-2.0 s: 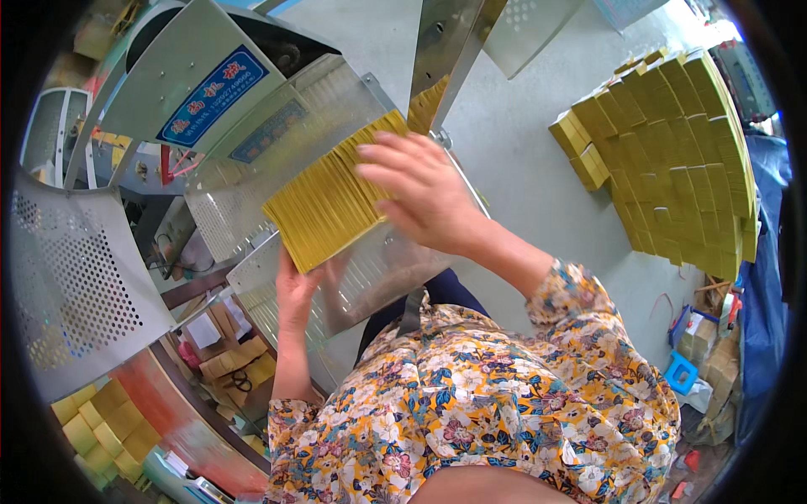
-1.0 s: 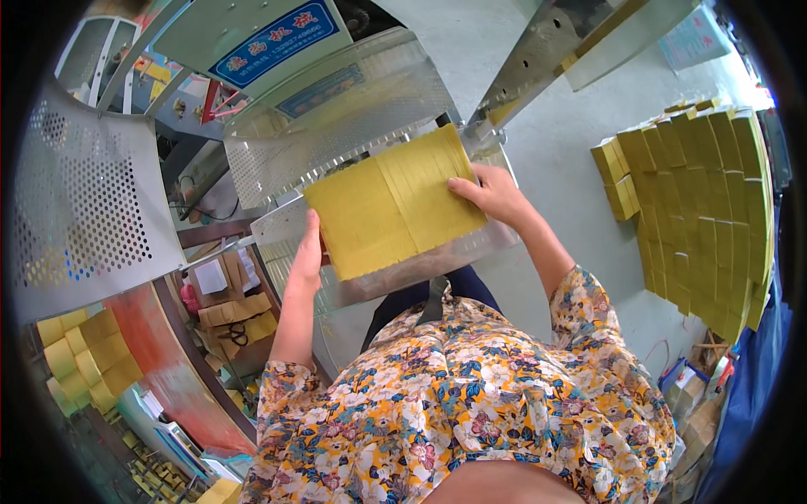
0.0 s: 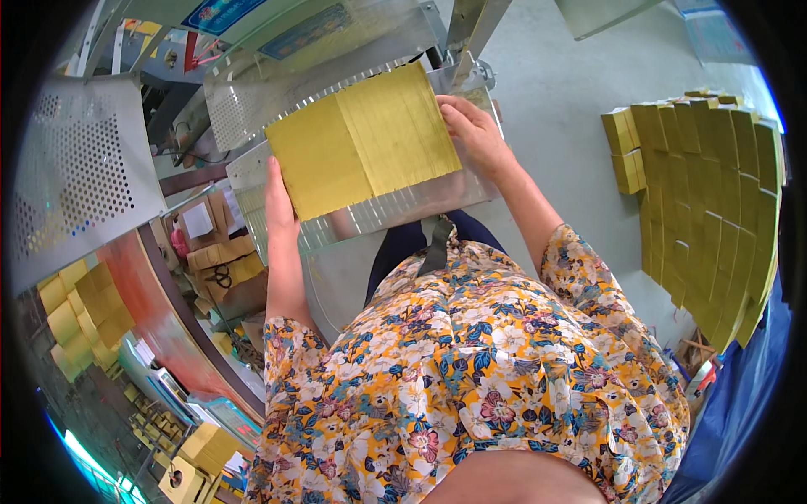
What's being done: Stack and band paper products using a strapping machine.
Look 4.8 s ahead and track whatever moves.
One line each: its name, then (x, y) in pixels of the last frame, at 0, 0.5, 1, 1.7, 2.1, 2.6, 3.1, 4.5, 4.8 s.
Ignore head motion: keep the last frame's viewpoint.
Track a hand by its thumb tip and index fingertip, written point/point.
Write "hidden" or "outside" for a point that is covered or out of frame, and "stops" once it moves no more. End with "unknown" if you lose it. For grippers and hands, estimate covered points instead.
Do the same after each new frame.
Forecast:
yellow paper stack: (363, 141) (374, 144) (380, 146) (386, 142) (378, 127) (378, 95) (387, 71) (360, 89) (368, 79)
left hand: (267, 161)/(295, 150) (272, 166)/(304, 154) (286, 162)/(315, 148) (293, 157)/(320, 141) (291, 142)/(325, 123) (294, 111)/(317, 97) (312, 91)/(322, 72) (297, 119)/(312, 101) (300, 90)/(322, 79)
right hand: (445, 107)/(432, 106) (461, 110)/(447, 100) (468, 109)/(455, 96) (477, 105)/(459, 93) (456, 94)/(442, 80) (467, 62)/(455, 50) (470, 40)/(461, 28) (398, 57)/(405, 31) (427, 46)/(409, 39)

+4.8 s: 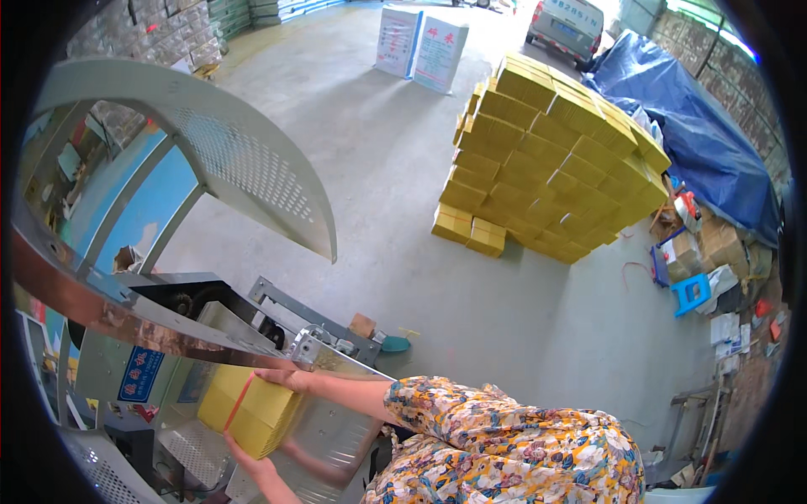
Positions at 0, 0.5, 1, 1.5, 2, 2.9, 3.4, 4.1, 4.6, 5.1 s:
yellow paper stack: (250, 408) (280, 455) (293, 455) (478, 403) (578, 288) (526, 255) (517, 259) (520, 255) (520, 255) hidden
left hand: (222, 435)/(228, 419) (263, 477)/(272, 474) (259, 474)/(268, 465) (386, 417)/(393, 409) (527, 286)/(529, 290) (508, 255)/(502, 262) (498, 273)/(494, 278) (497, 306)/(482, 303) (516, 351)/(505, 360) (575, 420)/(576, 418)
right hand: (256, 373)/(248, 369) (302, 417)/(291, 400) (317, 397)/(315, 399) (485, 380)/(469, 380) (580, 303)/(566, 307) (536, 272)/(528, 276) (525, 273)/(522, 280) (548, 301)/(543, 297) (548, 321)/(539, 326) (480, 322)/(478, 329)

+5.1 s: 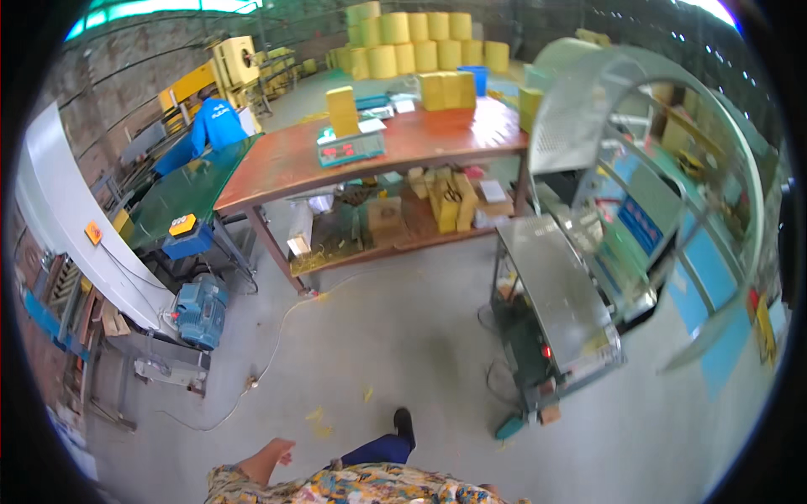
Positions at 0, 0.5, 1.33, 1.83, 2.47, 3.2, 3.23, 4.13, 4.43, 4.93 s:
left hand: (305, 444)/(301, 446) (349, 329)/(350, 332) (382, 138)/(378, 131) (374, 135)/(373, 130) (379, 128)/(371, 125) (371, 128)/(371, 128) (371, 128)/(371, 128) (374, 129)/(371, 130) (368, 131)/(369, 132) (377, 119)/(375, 114)
right hand: (474, 495)/(470, 489) (433, 349)/(432, 350) (398, 161)/(393, 164) (390, 132)/(387, 135) (381, 129)/(377, 128) (381, 129)/(378, 127) (380, 129)/(378, 127) (382, 131)/(379, 129) (380, 124)/(378, 122) (382, 123)/(384, 124)

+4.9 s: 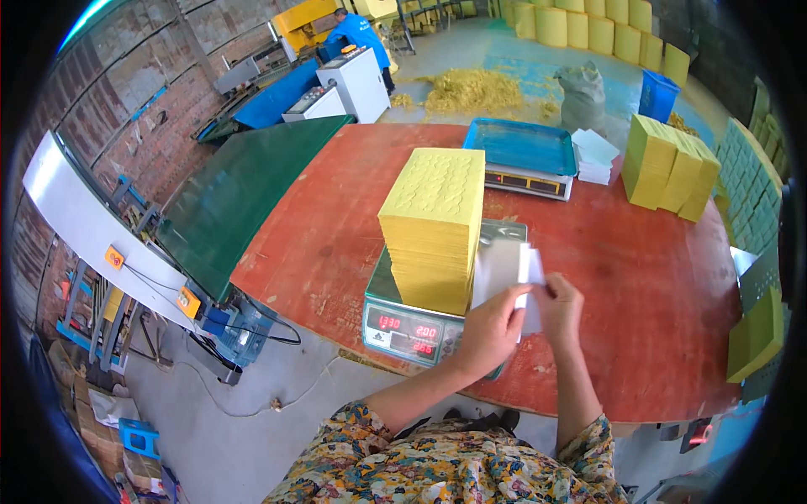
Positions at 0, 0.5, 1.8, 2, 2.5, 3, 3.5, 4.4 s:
yellow paper stack: (755, 335) (755, 335) (755, 335) (755, 335) (755, 335) (742, 344) (676, 384) outside
white paper sheet: (507, 275) (557, 367) (766, 303) (768, 302) (766, 315) (764, 336) (699, 390) (574, 471)
white paper sheet: (533, 290) (630, 351) (678, 371) (688, 375) (720, 371) (718, 379) (638, 456) outside
left hand: (523, 307)/(524, 291) (539, 363)/(538, 362) (765, 302)/(763, 279) (766, 305)/(764, 281) unknown
right hand: (536, 286)/(540, 287) (645, 360)/(640, 369) (682, 380)/(682, 381) (693, 387)/(691, 386) (725, 383)/(726, 379) (728, 379)/(734, 372) (656, 449)/(649, 445) outside

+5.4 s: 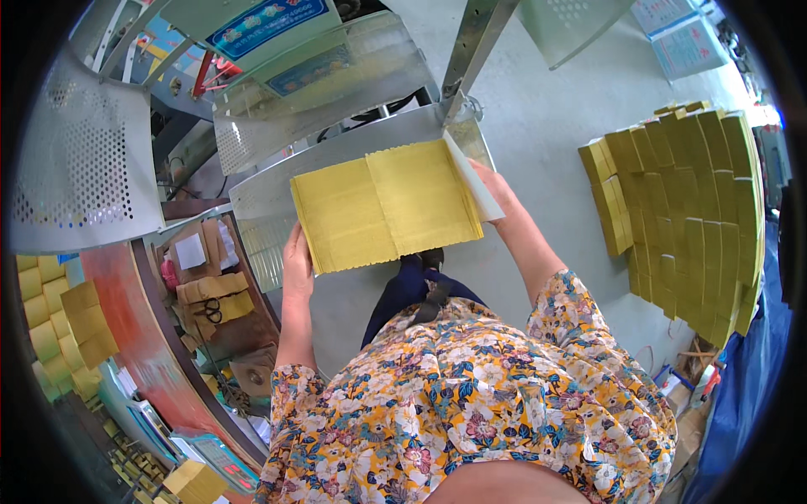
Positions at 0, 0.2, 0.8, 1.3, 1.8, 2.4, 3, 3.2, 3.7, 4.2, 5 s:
white paper sheet: (472, 180) (486, 182) (470, 183) (454, 184) (458, 187) (463, 192) hidden hidden hidden hidden hidden
left hand: (302, 227)/(313, 214) (296, 235)/(316, 222) (298, 237)/(316, 223) (296, 238)/(316, 225) (297, 235)/(316, 220) (296, 233)/(316, 222) (289, 239)/(312, 227) (295, 238)/(321, 226) (294, 228)/(323, 217) (300, 220)/(311, 206) (304, 223)/(310, 219)
right hand: (460, 174)/(443, 161) (470, 171)/(452, 162) (460, 182)/(452, 172) (462, 189)/(448, 177) (453, 185)/(444, 169) (466, 181)/(457, 179) (458, 182)/(450, 171) (470, 180)/(460, 173) (463, 184)/(454, 177) (467, 185)/(459, 177) (469, 185)/(461, 177)

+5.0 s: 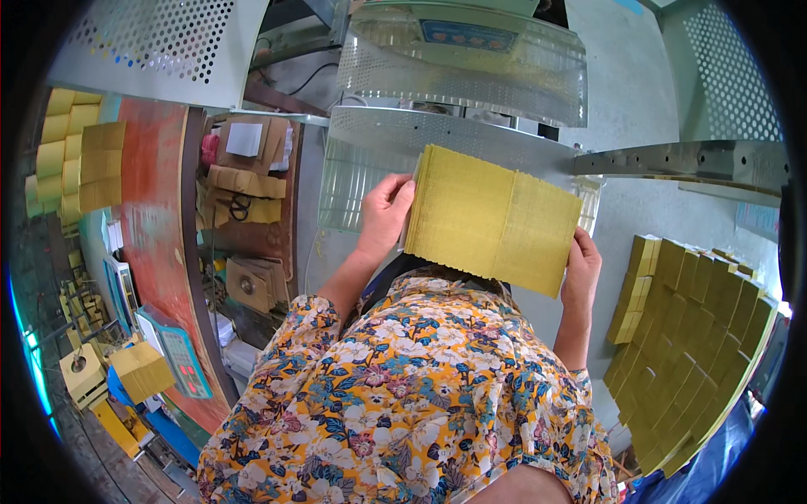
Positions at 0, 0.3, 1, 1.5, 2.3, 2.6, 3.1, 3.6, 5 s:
yellow paper stack: (492, 219) (493, 220) (475, 207) (498, 156) (525, 144) (528, 141) (534, 144) (504, 138) (496, 182)
left hand: (410, 185)/(415, 183) (415, 179)/(416, 176) (399, 175)/(411, 171) (415, 184)/(414, 163) (450, 151)/(450, 124) (452, 149)/(452, 127) (446, 152)/(450, 136) (441, 147)/(444, 131) (394, 151)/(418, 165)
right hand: (568, 237)/(563, 225) (567, 237)/(563, 225) (549, 218)/(545, 197) (577, 190)/(579, 172) (548, 164)/(571, 110) (536, 140)/(553, 91) (461, 145)/(467, 87) (525, 137)/(551, 77) (574, 192)/(573, 174)

